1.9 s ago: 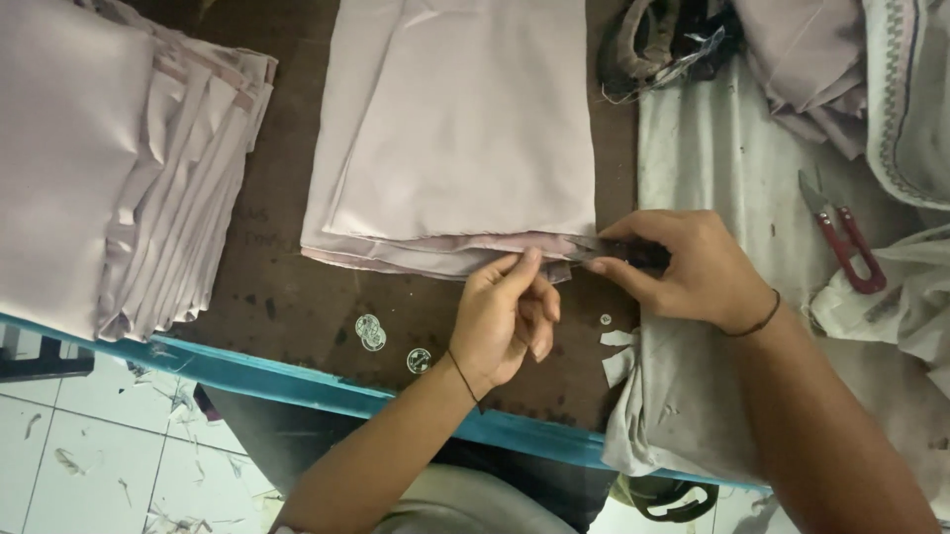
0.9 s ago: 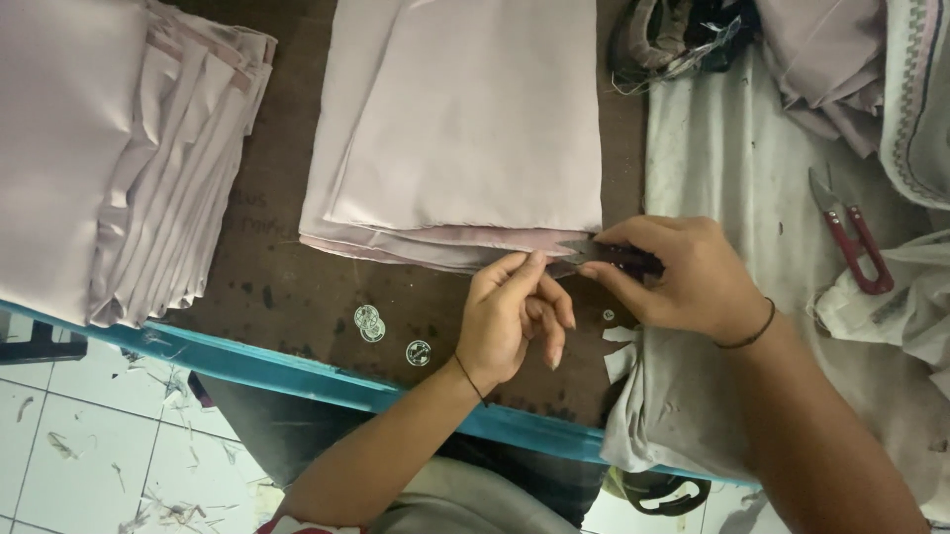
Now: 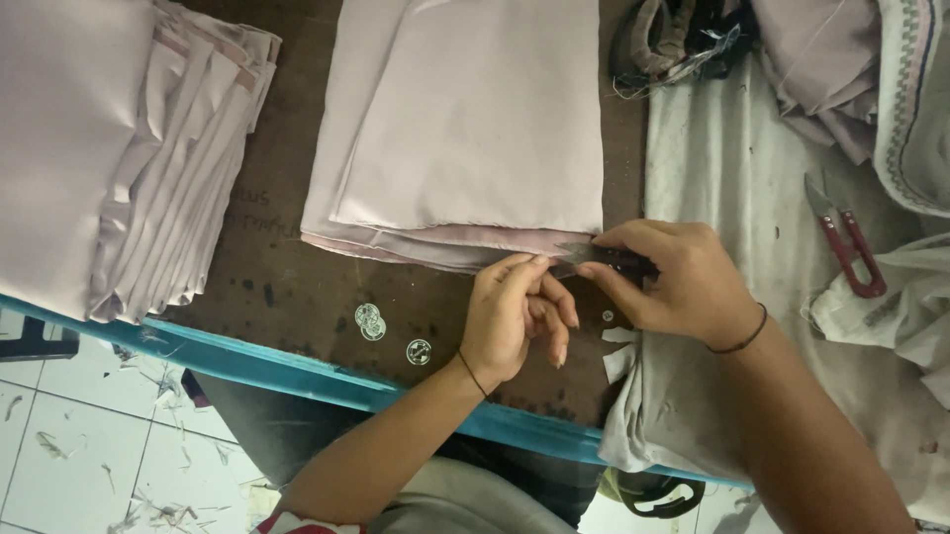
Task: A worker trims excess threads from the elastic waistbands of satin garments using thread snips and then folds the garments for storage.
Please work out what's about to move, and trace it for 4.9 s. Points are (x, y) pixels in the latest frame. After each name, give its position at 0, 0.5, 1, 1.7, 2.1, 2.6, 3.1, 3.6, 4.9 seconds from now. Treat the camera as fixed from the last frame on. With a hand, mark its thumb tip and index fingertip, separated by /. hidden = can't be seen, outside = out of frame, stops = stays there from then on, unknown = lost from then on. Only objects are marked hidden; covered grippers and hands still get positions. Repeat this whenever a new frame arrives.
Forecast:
dark thread snips: (603, 257) (609, 265) (614, 260) (633, 233) (639, 222) (618, 246) (607, 257) (602, 260) (787, 154)
mauve satin garment with elastic waistband: (463, 128) (468, 125) (463, 106) (469, 102) (464, 91) (445, 133) (443, 156) (442, 157) (460, 125)
left hand: (544, 260)/(571, 269) (546, 260)/(569, 274) (549, 258)/(576, 268) (527, 237)/(535, 263) (527, 237)/(535, 256) (535, 248)/(550, 263) (545, 261)/(567, 296) (545, 262)/(564, 288) (384, 223)/(328, 200)
right hand: (588, 265)/(596, 245) (585, 265)/(591, 252) (585, 261)/(592, 250) (604, 236)/(609, 204) (613, 233)/(618, 196) (594, 254)/(599, 228) (582, 267)/(585, 235) (575, 271)/(577, 243) (745, 135)/(752, 134)

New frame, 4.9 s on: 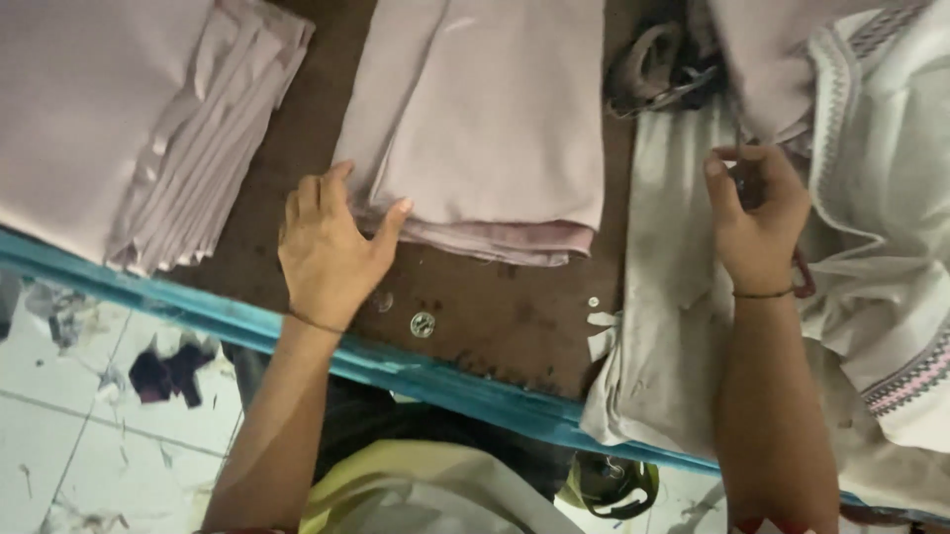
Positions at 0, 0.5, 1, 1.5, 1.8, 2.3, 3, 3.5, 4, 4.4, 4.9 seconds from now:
dark thread snips: (747, 178) (883, 174) (935, 170) (604, 188) (676, 182) (617, 182) (632, 175) (698, 165) (479, 163) (484, 213) (559, 185)
mauve satin garment with elastic waistband: (482, 126) (489, 91) (580, 87) (558, 92) (559, 96) (556, 96) (497, 105) (495, 108) (455, 103) (470, 120) (470, 120)
left hand: (406, 206)/(355, 181) (502, 14)/outside (679, 224)/(682, 199) (559, 268)/(523, 201) (516, 209)/(512, 200) (542, 245)/(536, 223) (392, 196)/(397, 193) (340, 204)/(332, 170) (309, 206)/(304, 208) (335, 265)/(343, 268) (367, 281)/(373, 283)
right hand: (715, 160)/(719, 160) (875, 143)/(861, 144) (924, 150)/(893, 166) (600, 128)/(558, 164) (651, 138)/(635, 147) (587, 189)/(620, 197) (595, 181)/(637, 199) (677, 138)/(663, 174) (467, 154)/(478, 129) (456, 220)/(458, 195) (433, 230)/(426, 224)

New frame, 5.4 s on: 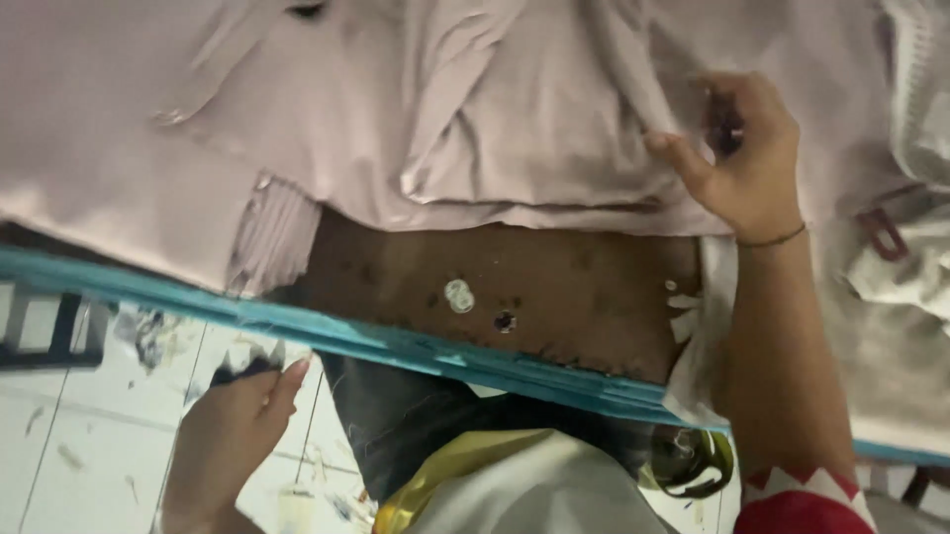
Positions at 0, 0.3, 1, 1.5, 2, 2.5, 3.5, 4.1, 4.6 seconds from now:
dark thread snips: (726, 126) (689, 181) (705, 109) (733, 96) (767, 102) (757, 90) stops
mauve satin garment with elastic waistband: (534, 116) (539, 108) (552, 66) (540, 82) (549, 91) (558, 71) (547, 87) stops
left hand: (313, 364)/(293, 413) (447, 225)/(455, 186) (515, 45)/(513, 31) (666, 200)/(655, 172) (651, 204)/(647, 195) (656, 185)/(663, 186) (647, 217)/(676, 193) (654, 200)/(652, 196) (668, 164)/(671, 169)
right hand: (656, 134)/(689, 98) (659, 206)/(656, 156) (680, 124)/(687, 88) (706, 100)/(703, 84) (744, 101)/(732, 99) (757, 94)/(723, 97) stops

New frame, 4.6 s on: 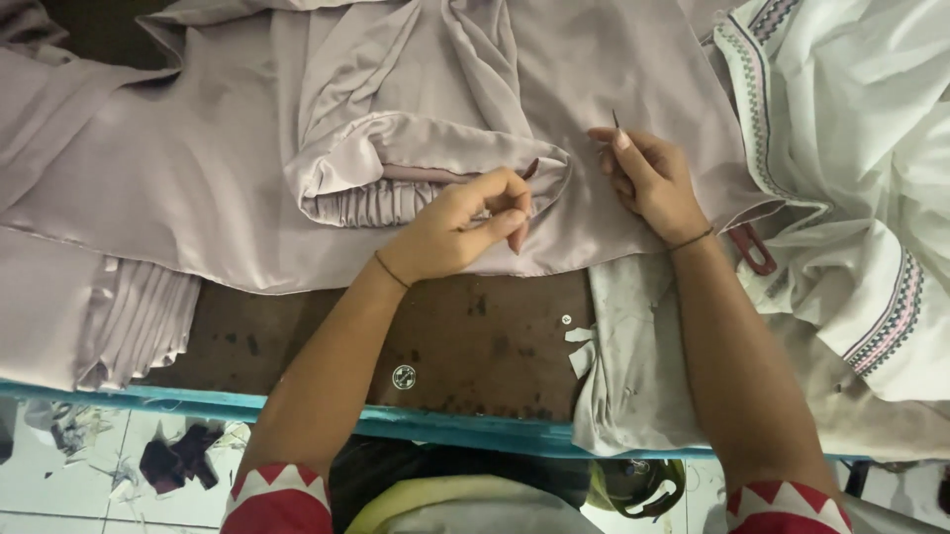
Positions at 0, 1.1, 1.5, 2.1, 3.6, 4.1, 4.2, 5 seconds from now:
dark thread snips: (619, 131) (567, 192) (564, 191) (617, 169) (617, 163) (348, 271) (324, 272) (487, 241)
left hand: (525, 215)/(529, 219) (461, 209)/(470, 209) (467, 218)/(477, 221) outside (243, 398)/(251, 386) (276, 401)/(284, 392) (274, 401)/(283, 394) (249, 412)/(256, 407)
right hand: (619, 133)/(593, 136) (561, 201)/(562, 166) (565, 190)/(554, 170) (587, 160)/(599, 132) (589, 156)/(596, 129) (378, 280)/(355, 272) (353, 274)/(330, 270) (371, 263)/(347, 251)

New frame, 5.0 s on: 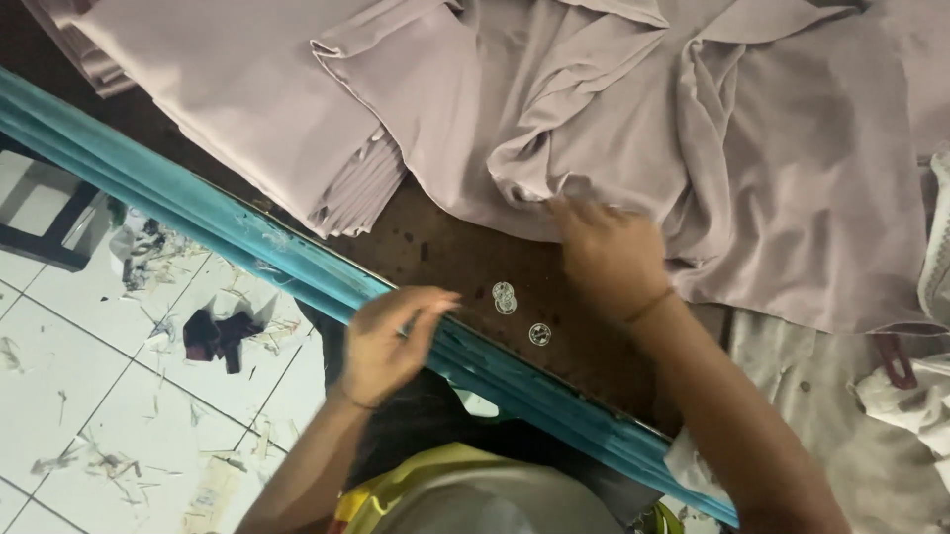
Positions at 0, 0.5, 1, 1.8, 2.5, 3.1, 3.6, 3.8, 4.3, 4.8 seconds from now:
dark thread snips: (681, 249) (777, 270) (719, 223) (724, 221) (713, 230) (706, 226) (694, 213) (693, 213) (697, 210) (743, 240)
mauve satin garment with elastic waistband: (612, 141) (612, 141) (609, 142) (601, 160) (608, 150) (607, 145) (608, 145) (608, 144) (610, 142) (619, 150)
left hand: (439, 300)/(450, 297) (397, 329)/(398, 324) (655, 240)/(662, 203) (654, 230)/(658, 219) (661, 207)/(671, 200) (670, 197)/(678, 195) (675, 195)/(684, 190) (678, 195)/(687, 192) (675, 196)/(687, 192) (578, 213)/(607, 138)
right hand: (573, 225)/(559, 206) (728, 263)/(756, 232) (691, 236)/(690, 221) (690, 227)/(686, 210) (687, 229)/(707, 203) (680, 221)/(700, 209) (684, 214)/(697, 209) (680, 213)/(690, 210) (688, 210)/(695, 207) (699, 280)/(726, 219)

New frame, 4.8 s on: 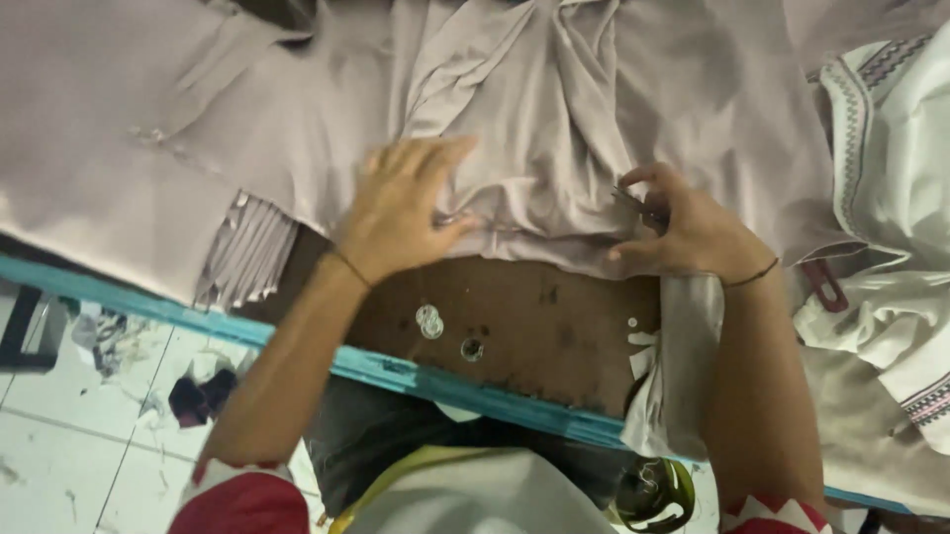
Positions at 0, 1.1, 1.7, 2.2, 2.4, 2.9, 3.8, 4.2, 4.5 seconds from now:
dark thread snips: (644, 208) (689, 108) (662, 134) stops
left hand: (473, 222)/(475, 143) (552, 156)/(557, 161) (579, 170)/(587, 166) (607, 217)/(595, 203) (601, 217)/(597, 212) (590, 181)/(593, 181) (596, 227)/(586, 237) (591, 184)/(591, 169) (593, 175)/(592, 170)
right hand: (610, 259)/(627, 188) (643, 115)/(647, 107) (641, 135)/(629, 151) stops

